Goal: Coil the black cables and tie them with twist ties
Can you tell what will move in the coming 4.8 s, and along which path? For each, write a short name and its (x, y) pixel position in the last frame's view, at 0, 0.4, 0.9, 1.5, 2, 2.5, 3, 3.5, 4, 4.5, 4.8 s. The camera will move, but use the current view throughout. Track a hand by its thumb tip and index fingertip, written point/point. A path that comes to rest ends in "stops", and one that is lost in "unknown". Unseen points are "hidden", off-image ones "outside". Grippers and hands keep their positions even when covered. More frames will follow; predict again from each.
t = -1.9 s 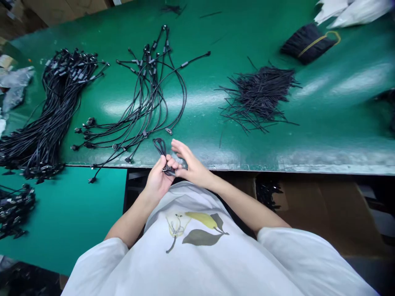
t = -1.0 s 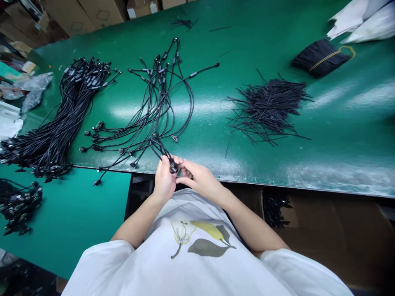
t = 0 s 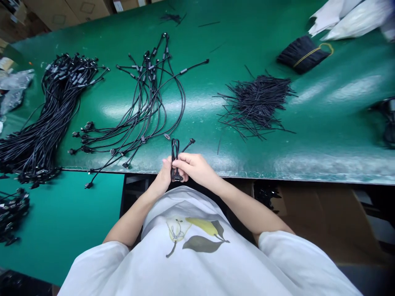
black cable with connectors: (176, 160) (179, 163) (188, 167) (189, 166) (189, 165) (187, 176) (192, 176) (191, 171) (190, 170) (170, 149) (170, 150)
left hand: (167, 159)/(181, 168) (184, 180)/(184, 174) (188, 189)/(193, 179) (196, 183)/(198, 170) (195, 183)/(198, 170) (186, 196)/(197, 186) (196, 188)/(200, 183) (200, 178)/(195, 185) (191, 167)/(193, 175) (174, 152)/(177, 155) (175, 150)/(177, 156)
right hand: (173, 162)/(180, 170) (180, 171)/(186, 174) (181, 166)/(180, 167) (182, 164)/(180, 166) (179, 165)/(180, 167) (178, 172)/(179, 177) (186, 158)/(184, 173) (182, 159)/(180, 169) (185, 157)/(182, 164) (180, 168)/(174, 168) (180, 171)/(173, 171)

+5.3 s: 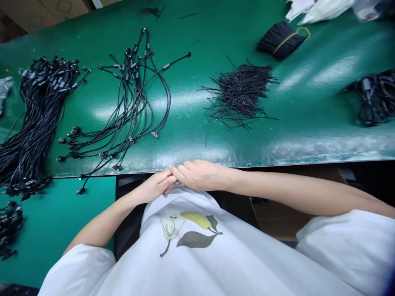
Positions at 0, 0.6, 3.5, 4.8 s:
black cable with connectors: hidden hidden (185, 136) (208, 148)
left hand: (179, 175)/(176, 185) (190, 183)/(184, 192) (188, 153)/(183, 156) (203, 164)/(206, 159)
right hand: (179, 177)/(175, 172) (191, 186)/(195, 183) (184, 151)/(185, 152) (207, 156)/(207, 135)

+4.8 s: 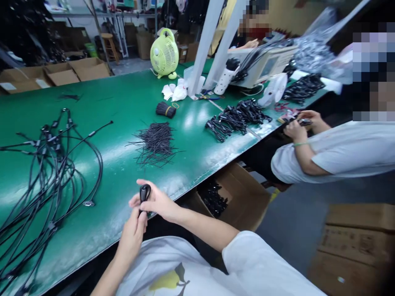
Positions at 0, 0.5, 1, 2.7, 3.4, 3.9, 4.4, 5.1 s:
black cable with connectors: (144, 197) (216, 127) hidden hidden hidden hidden hidden hidden
black cable with connectors: hidden hidden hidden outside (37, 279) (94, 271) (102, 265) (115, 290)
left hand: (147, 213)/(150, 206) (89, 236)/(87, 224) outside outside outside (93, 295)/(105, 288) (94, 270)/(107, 274) (125, 286)/outside
right hand: (140, 207)/(139, 186) (209, 121)/(212, 121) unknown

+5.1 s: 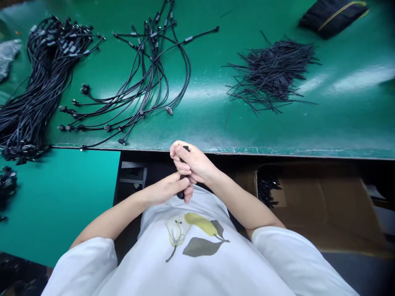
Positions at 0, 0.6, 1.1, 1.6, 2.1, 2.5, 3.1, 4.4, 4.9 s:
black cable with connectors: (183, 175) (189, 172) (198, 175) (208, 169) (188, 145) (189, 146) (194, 131) (186, 157) (186, 160)
black twist tie: hidden hidden hidden hidden hidden (279, 91) (185, 134) hidden hidden
left hand: (191, 179)/(190, 191) (192, 168)/(197, 175) (201, 174)/(202, 184) (209, 162)/(211, 172) (192, 143)/(192, 150) (193, 141)/(195, 142) (194, 133)/(200, 131) (183, 177)/(189, 157) (183, 177)/(191, 161)
right hand: (174, 147)/(174, 156) (187, 140)/(187, 152) (197, 143)/(196, 148) (222, 132)/(216, 144) (296, 89)/(281, 85) (280, 95)/(270, 97) (196, 138)/(194, 141) unknown

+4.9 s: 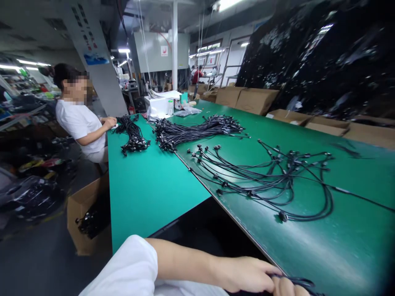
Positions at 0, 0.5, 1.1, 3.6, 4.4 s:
black cable with connectors: (295, 282) (293, 288) (327, 279) hidden hidden
left hand: (277, 293)/(301, 292) (287, 286)/(283, 289) (318, 283)/outside (227, 152)/(228, 153) (230, 160)/(235, 164)

